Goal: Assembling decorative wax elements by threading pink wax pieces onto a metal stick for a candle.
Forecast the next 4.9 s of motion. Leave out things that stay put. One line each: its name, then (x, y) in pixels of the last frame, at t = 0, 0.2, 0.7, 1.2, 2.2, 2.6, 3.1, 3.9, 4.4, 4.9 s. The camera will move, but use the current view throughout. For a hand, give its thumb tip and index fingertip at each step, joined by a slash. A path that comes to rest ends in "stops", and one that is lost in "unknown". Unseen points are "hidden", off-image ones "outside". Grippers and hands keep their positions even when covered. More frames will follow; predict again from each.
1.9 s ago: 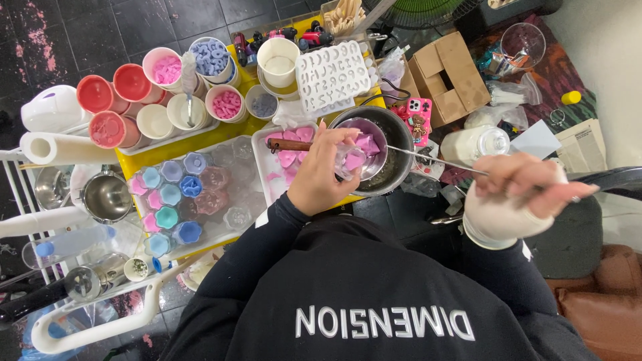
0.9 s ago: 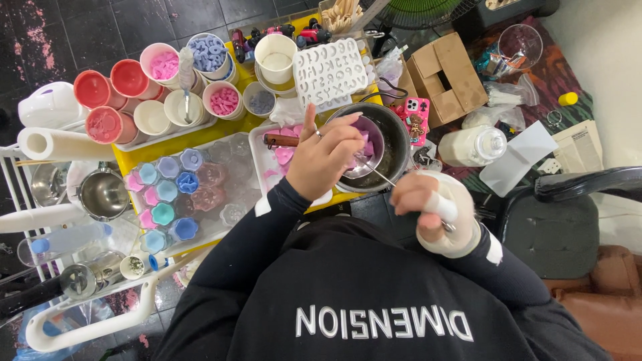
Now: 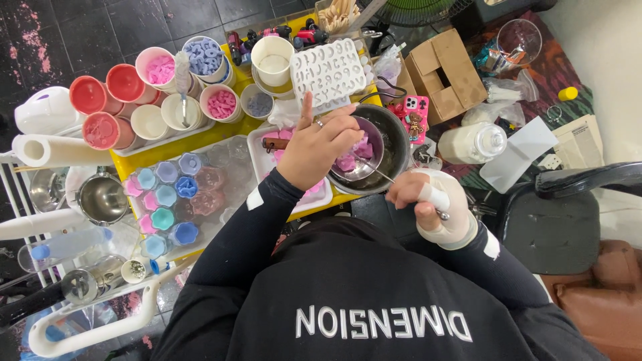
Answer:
thin metal stick: (399, 186) (407, 187) (417, 182) (413, 190) (385, 210) (384, 207) (384, 181) (375, 172) (383, 175) (388, 181)
clear faceted shot glass: (344, 143) (341, 138) (324, 145) (300, 164) (305, 148) (305, 154) (221, 205) (191, 241) (186, 239) (182, 236)
left hand: (347, 138)/(357, 136) (337, 135)/(349, 130) (347, 165)/(333, 135) (304, 164)/(308, 147) (293, 141)/(315, 129) (294, 148)/(315, 136) (231, 215)/(234, 185) (231, 250)/(206, 238) (240, 233)/(211, 234) (132, 245)/(120, 229)
right hand: (421, 208)/(402, 205) (433, 210)/(413, 208) (454, 202)/(425, 199) (463, 217)/(425, 206) (393, 250)/(388, 237) (391, 245)/(386, 234) (386, 204)/(387, 202) (380, 180)/(387, 183) (393, 188)/(396, 189) (404, 204)/(400, 196)

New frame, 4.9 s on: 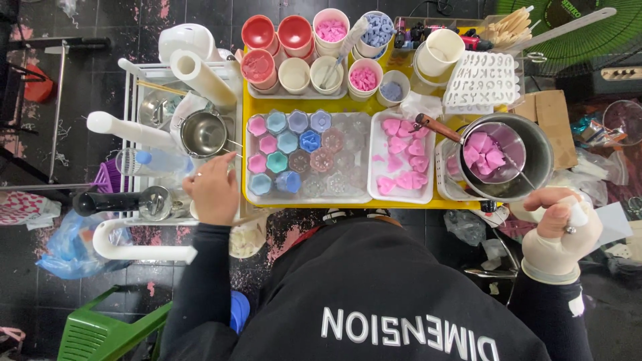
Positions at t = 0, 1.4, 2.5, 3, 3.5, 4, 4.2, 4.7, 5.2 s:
thin metal stick: (535, 189) (527, 191) (577, 202) (563, 200) (520, 200) (528, 200) (562, 190) (562, 207) (557, 207)
clear faceted shot glass: (257, 163) (239, 159) (453, 173) (470, 149) (481, 144) (477, 142) (468, 140) (471, 170) (463, 180)
pink wax piece: (257, 163) (241, 157) (457, 170) (475, 148) (486, 144) (480, 141) (474, 138) (474, 169) (466, 178)
left hand: (235, 171)/(232, 153) (253, 171)/(239, 147) (444, 229)/(455, 140) (474, 183)/(492, 118) (479, 168)/(510, 108) (480, 167)/(497, 104) (482, 168)/(476, 102) (479, 181)/(483, 157) (470, 188)/(474, 164)
right hand: (560, 211)/(531, 209) (554, 210)/(523, 211) outside/(583, 231) outside/(554, 224) (528, 245)/(509, 225) (549, 244)/(517, 223) (611, 239)/(544, 215) outside/(564, 235) outside/(550, 231)

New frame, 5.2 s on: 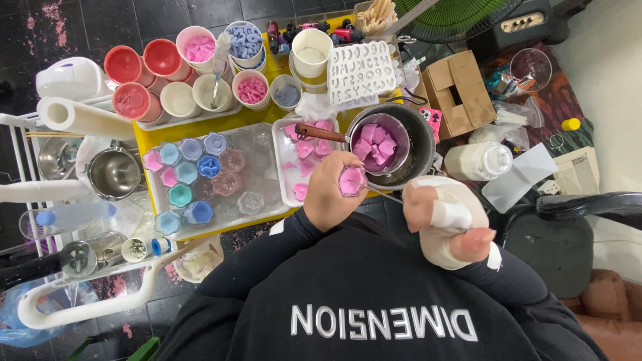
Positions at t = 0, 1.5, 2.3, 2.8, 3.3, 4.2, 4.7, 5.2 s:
thin metal stick: (409, 205) (447, 171) (445, 154) (429, 150) (440, 152) (427, 171) (439, 177) (429, 190)
clear faceted shot glass: (351, 182) (357, 183) (328, 193) (219, 226) (225, 213) stops
pink wax piece: (351, 180) (363, 183) (386, 145) (377, 146) (387, 145) (378, 156) (391, 160) (397, 158)
left hand: (365, 186)/(357, 163) (373, 188)/(362, 163) (356, 202)/(336, 174) (246, 226)/(212, 212) (246, 216)/(218, 207) (375, 168)/(373, 142) (393, 173)/(389, 146) (395, 171)/(393, 147)
right hand: (503, 236)/(416, 226) (562, 174)/(457, 190) (511, 164)/(446, 172) (499, 158)/(442, 168) (518, 167)/(458, 173) (492, 186)/(428, 185) (504, 195)/(439, 194) (466, 233)/(431, 216)

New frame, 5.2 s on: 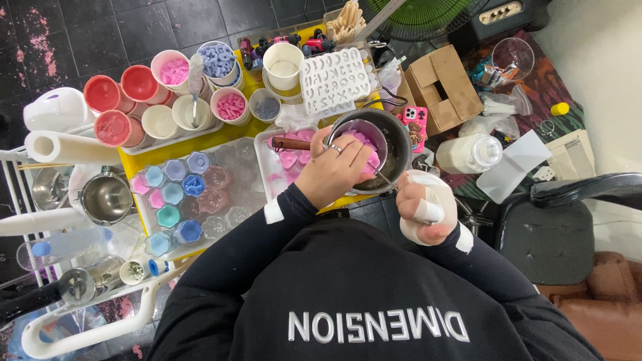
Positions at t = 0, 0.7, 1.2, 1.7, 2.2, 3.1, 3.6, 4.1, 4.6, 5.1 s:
thin metal stick: (399, 191) (417, 182) (429, 170) (423, 165) (425, 165) (446, 158) (430, 145) (423, 143) stops
pink wax piece: (369, 160) (364, 160) (358, 158) (359, 156) (356, 158) (345, 153) (339, 155) stops
left hand: (372, 173)/(367, 149) (368, 172)/(358, 149) (364, 172)/(347, 149) (370, 166)/(374, 163) (361, 160)/(363, 162) (355, 163)/(351, 161) (339, 179)/(345, 157) (331, 188)/(329, 162) (335, 194)/(329, 148) (338, 207)/(331, 162)
right hand: (434, 231)/(406, 215) (506, 216)/(445, 206) (523, 194)/(453, 194) (508, 175)/(441, 181) (514, 175)/(445, 183) (559, 166)/(478, 175) (517, 156)/(453, 162) (517, 142)/(456, 153) stops

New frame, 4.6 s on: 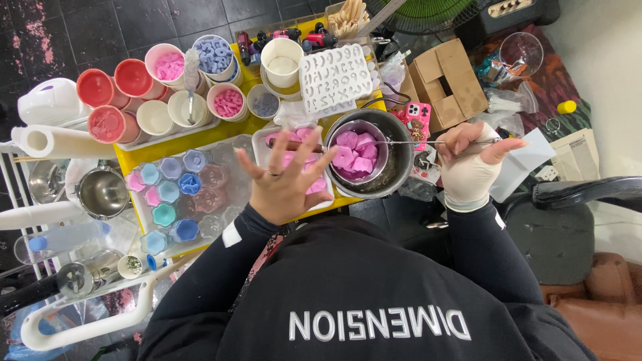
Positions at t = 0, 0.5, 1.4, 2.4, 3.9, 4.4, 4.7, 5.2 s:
thin metal stick: (429, 142) (432, 141) (433, 140) (433, 149) (445, 151) (445, 152) (449, 166) (377, 211)
clear faceted shot glass: (135, 180) (135, 180) (135, 180) (135, 180) (147, 188) (122, 195) (187, 212) (295, 211)
pink wax piece: (134, 180) (134, 180) (134, 180) (134, 180) (148, 187) (121, 194) (188, 212) (295, 210)
left hand: (338, 193)/(333, 146) (341, 207)/(334, 161) (344, 175)/(329, 139) (281, 205)/(215, 142) (144, 193)/(148, 176) (146, 195)/(107, 188) (225, 213)/(189, 189) (316, 207)/(308, 189)
right hand: (528, 143)/(463, 153) (528, 140)/(465, 152) (532, 141)/(468, 151) (535, 151)/(466, 161) (538, 166)/(478, 172) (546, 172)/(481, 176) (571, 190)/(486, 189) (492, 217)/(407, 235)

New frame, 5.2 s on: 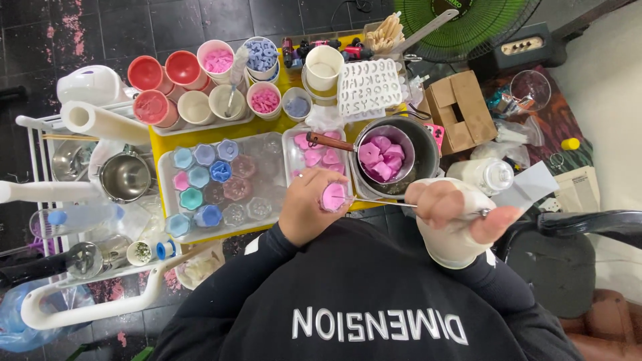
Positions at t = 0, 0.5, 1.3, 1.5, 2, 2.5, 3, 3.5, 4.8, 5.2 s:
thin metal stick: (411, 206) (390, 207) (375, 196) (384, 191) (430, 180) (476, 178) (469, 169) (475, 170) (445, 173) (439, 181)
clear faceted shot glass: (334, 198) (331, 199) (337, 204) (342, 203) (341, 196) (321, 197) (147, 182) (167, 163) (183, 157) (183, 157)
pink wax piece: (334, 197) (331, 199) (337, 203) (342, 202) (360, 188) (396, 168) (391, 170) (403, 169) (401, 161) (407, 161)
left hand: (346, 200)/(342, 181) (341, 199)/(339, 185) (349, 210)/(344, 189) (353, 209)/(349, 187) (352, 200)/(347, 182) (347, 203)/(325, 176) (176, 178)/(139, 172) (181, 170)/(161, 153) (390, 180)/(403, 148) (394, 177)/(405, 152)
right hand: (527, 216)/(439, 231) (479, 220)/(408, 231) (453, 185)/(395, 208) (467, 174)/(404, 198) (538, 178)/(450, 194) (588, 212)/(493, 205) (551, 189)/(483, 192) (551, 186)/(489, 191) (511, 193)/(440, 184) (502, 216)/(441, 200)

